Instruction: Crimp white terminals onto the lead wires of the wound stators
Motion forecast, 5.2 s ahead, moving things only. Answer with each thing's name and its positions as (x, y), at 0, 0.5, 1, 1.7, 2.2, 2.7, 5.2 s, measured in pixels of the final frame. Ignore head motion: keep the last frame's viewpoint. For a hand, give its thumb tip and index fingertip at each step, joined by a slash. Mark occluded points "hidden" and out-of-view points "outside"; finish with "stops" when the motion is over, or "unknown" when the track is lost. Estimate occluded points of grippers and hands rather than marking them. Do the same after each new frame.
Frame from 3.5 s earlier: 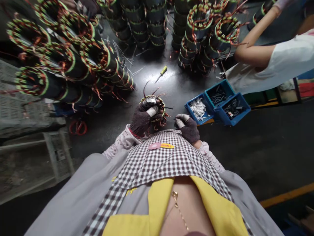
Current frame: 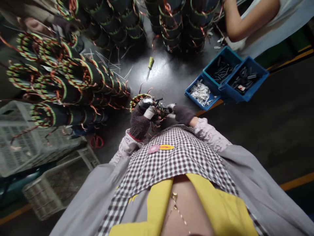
wound stator with copper coils and lead wires: (144, 107) (147, 105) (145, 107) (144, 107) (144, 106) (142, 106) (154, 105)
left hand: (156, 106)/(153, 105) (148, 99)/(149, 98) (150, 101)/(150, 98) (153, 103)/(150, 104) stops
right hand: (167, 114)/(167, 110) (172, 103)/(172, 102) (171, 108)/(170, 107) (169, 109)/(167, 108) (169, 108)/(166, 108) (165, 116)/(163, 108) (159, 100)/(155, 97)

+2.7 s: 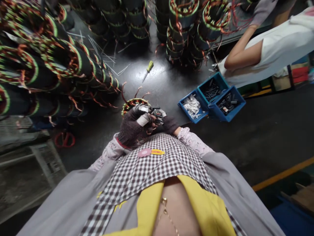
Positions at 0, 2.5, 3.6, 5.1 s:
wound stator with copper coils and lead wires: (137, 111) (151, 113) (155, 110) (148, 114)
right hand: (157, 124)/(156, 115) (156, 109)/(152, 105) (161, 94)/(158, 97) (149, 107)/(146, 99)

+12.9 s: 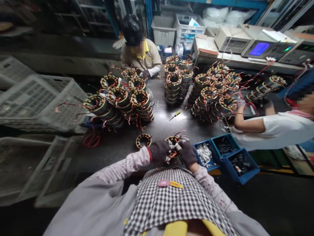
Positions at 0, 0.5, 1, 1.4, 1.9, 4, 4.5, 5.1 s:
wound stator with copper coils and lead wires: (173, 146) (174, 145) (172, 146) (172, 146) (171, 148) (172, 145) (141, 140) (141, 140)
left hand: (169, 155)/(172, 149) (175, 154)/(169, 151) (170, 155)/(170, 149) (170, 154)/(167, 153) (162, 139)/(161, 141) unknown
right hand: (177, 145)/(176, 144) (186, 138)/(183, 141) (176, 144)/(175, 142) (176, 144)/(175, 139) (177, 144)/(175, 141) (182, 136)/(180, 131) (183, 150)/(182, 149) (174, 154)/(174, 152)

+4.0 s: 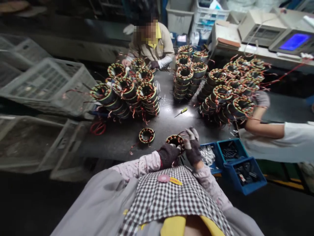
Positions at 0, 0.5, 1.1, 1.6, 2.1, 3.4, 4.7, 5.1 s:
wound stator with copper coils and lead wires: (175, 144) (144, 134) stops
right hand: (186, 137)/(185, 130) (185, 150)/(185, 149) (176, 153)/(176, 150) (180, 149)/(180, 148) (182, 141)/(181, 143) (191, 146)/(191, 143) (193, 161)/(192, 159) (194, 154)/(195, 154)

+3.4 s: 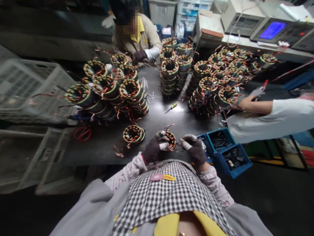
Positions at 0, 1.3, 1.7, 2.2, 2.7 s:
left hand: (168, 143)/(169, 137) (173, 150)/(170, 143) stops
right hand: (181, 141)/(181, 138) (186, 155)/(185, 153) (185, 149)/(186, 148) (178, 149)/(178, 149) (174, 151)/(174, 149)

